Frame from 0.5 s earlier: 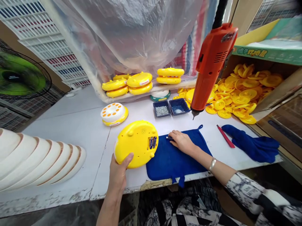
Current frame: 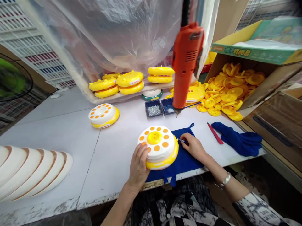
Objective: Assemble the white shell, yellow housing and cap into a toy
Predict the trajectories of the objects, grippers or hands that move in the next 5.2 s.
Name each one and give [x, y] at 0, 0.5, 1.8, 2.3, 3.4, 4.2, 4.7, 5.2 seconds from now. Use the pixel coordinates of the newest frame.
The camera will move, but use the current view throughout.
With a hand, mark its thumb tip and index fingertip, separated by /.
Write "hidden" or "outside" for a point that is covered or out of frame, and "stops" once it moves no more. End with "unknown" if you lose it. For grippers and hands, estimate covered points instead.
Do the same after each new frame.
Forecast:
round yellow and white toy with orange dots: [158, 147] [126, 143] [148, 147] [128, 147] [133, 145] [140, 141] [143, 142] [148, 144]
small black battery: [171, 139] [182, 141] stops
small black battery: [182, 141] [187, 135] stops
left hand: [151, 158]/[151, 150] [125, 152]/[117, 146] [136, 165]/[138, 151] [98, 164]/[108, 152] [106, 155]/[114, 147] [133, 146]/[135, 140] unknown
right hand: [182, 142]/[181, 141] [164, 143]/[159, 139] [161, 131]/[155, 131] [145, 135]/[142, 131] [143, 131]/[139, 123] [247, 169]/[254, 180] [242, 158]/[244, 158] [259, 173]/[257, 179]

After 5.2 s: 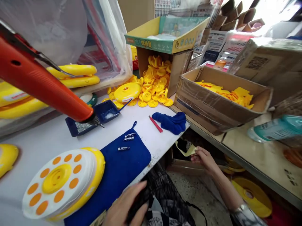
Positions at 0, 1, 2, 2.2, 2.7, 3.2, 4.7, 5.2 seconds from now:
yellow sheet of red arrow stickers: [187, 149] outside outside outside outside outside outside outside
left hand: [138, 198]/[133, 177] outside outside outside outside outside outside outside
right hand: [190, 147]/[191, 151] outside/[88, 204] outside outside outside outside outside unknown

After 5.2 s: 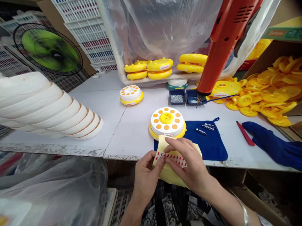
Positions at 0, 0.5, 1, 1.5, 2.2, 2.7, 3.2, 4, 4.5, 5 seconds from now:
round yellow and white toy with orange dots: [167, 124] [167, 124] [167, 124] [167, 124] [167, 124] [167, 124] [167, 124] [170, 117] [182, 136] [183, 137]
yellow sheet of red arrow stickers: [172, 164] [182, 170] [185, 169] [186, 165] [185, 170] outside hidden hidden hidden hidden
small red arrow sticker: hidden hidden hidden hidden hidden hidden hidden [209, 143] [196, 133] [194, 132]
left hand: [167, 158]/[165, 161] [168, 159]/[175, 165] [174, 162]/[179, 166] [175, 161]/[180, 157] [179, 164]/[182, 161] [295, 186]/[288, 188] [183, 158]/[185, 141] [163, 130]/[172, 121] [172, 149]/[188, 141] [172, 148]/[190, 141]
right hand: [172, 157]/[167, 141] [170, 155]/[162, 147] [173, 156]/[166, 149] [174, 157]/[168, 150] [195, 168]/[203, 146] unknown

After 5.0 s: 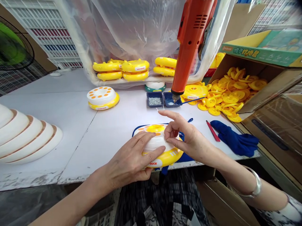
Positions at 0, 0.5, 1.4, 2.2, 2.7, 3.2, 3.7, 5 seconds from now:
left hand: [146, 161]/[163, 150] [146, 160]/[163, 150] [145, 160]/[163, 150] [147, 157]/[159, 140] [150, 158]/[162, 141] [151, 159]/[163, 142] [150, 160]/[162, 145] [150, 159]/[161, 144]
right hand: [169, 139]/[160, 113] [169, 140]/[159, 117] [163, 140]/[164, 114] [174, 148]/[178, 151] [177, 146]/[179, 148] [174, 149]/[176, 154] [174, 150]/[176, 154] [181, 156]/[174, 154]

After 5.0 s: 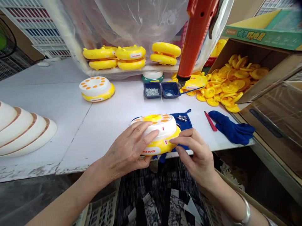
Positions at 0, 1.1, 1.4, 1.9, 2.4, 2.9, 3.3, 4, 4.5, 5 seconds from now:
round yellow and white toy with orange dots: [156, 134] [153, 132] [150, 130] [149, 131] [147, 129] [151, 137] [151, 143] [141, 146] [140, 150] [151, 132]
dark blue glove-like wiping cloth: [233, 129] [233, 129] [233, 129] [233, 129] [249, 117] [179, 126] [177, 131] [168, 140] [167, 145] [180, 131]
small red arrow sticker: [163, 128] [153, 126] [150, 121] [152, 122] [156, 121] [161, 127] [162, 140] [149, 161] hidden hidden
small red arrow sticker: [166, 143] [156, 139] [154, 135] [157, 135] [162, 133] [167, 139] [168, 152] [151, 167] hidden hidden
left hand: [146, 148]/[157, 133] [138, 147]/[147, 129] [138, 144]/[142, 121] [139, 140]/[133, 119] [140, 140]/[135, 118] [146, 149]/[141, 129] [142, 154]/[137, 138] [127, 161]/[116, 146] [130, 154]/[121, 145] [142, 155]/[125, 116]
right hand: [178, 145]/[171, 143] [183, 139]/[182, 123] [164, 144]/[167, 120] [199, 129]/[203, 114] [253, 118]/[251, 117] [177, 136]/[170, 127] [169, 124]/[166, 120] [169, 141]/[168, 132] [169, 145]/[167, 137] [186, 121]/[180, 118]

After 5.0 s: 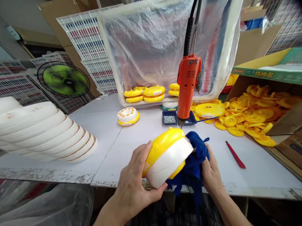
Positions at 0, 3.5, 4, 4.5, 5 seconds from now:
round yellow and white toy with orange dots: [168, 157] [149, 158] [145, 154] [149, 154] [165, 151]
dark blue glove-like wiping cloth: [194, 160] [215, 143] [240, 158] [260, 169] [260, 169]
small red arrow sticker: hidden hidden [141, 171] [149, 170] [166, 163]
small red arrow sticker: hidden [155, 186] [152, 172] [158, 175] [170, 170]
left hand: [159, 176]/[150, 143] [130, 164]/[132, 155] [129, 161]/[132, 154] [137, 158]/[138, 151] [155, 149]/[156, 148]
right hand: [200, 151]/[196, 147] [219, 128]/[221, 120] unknown

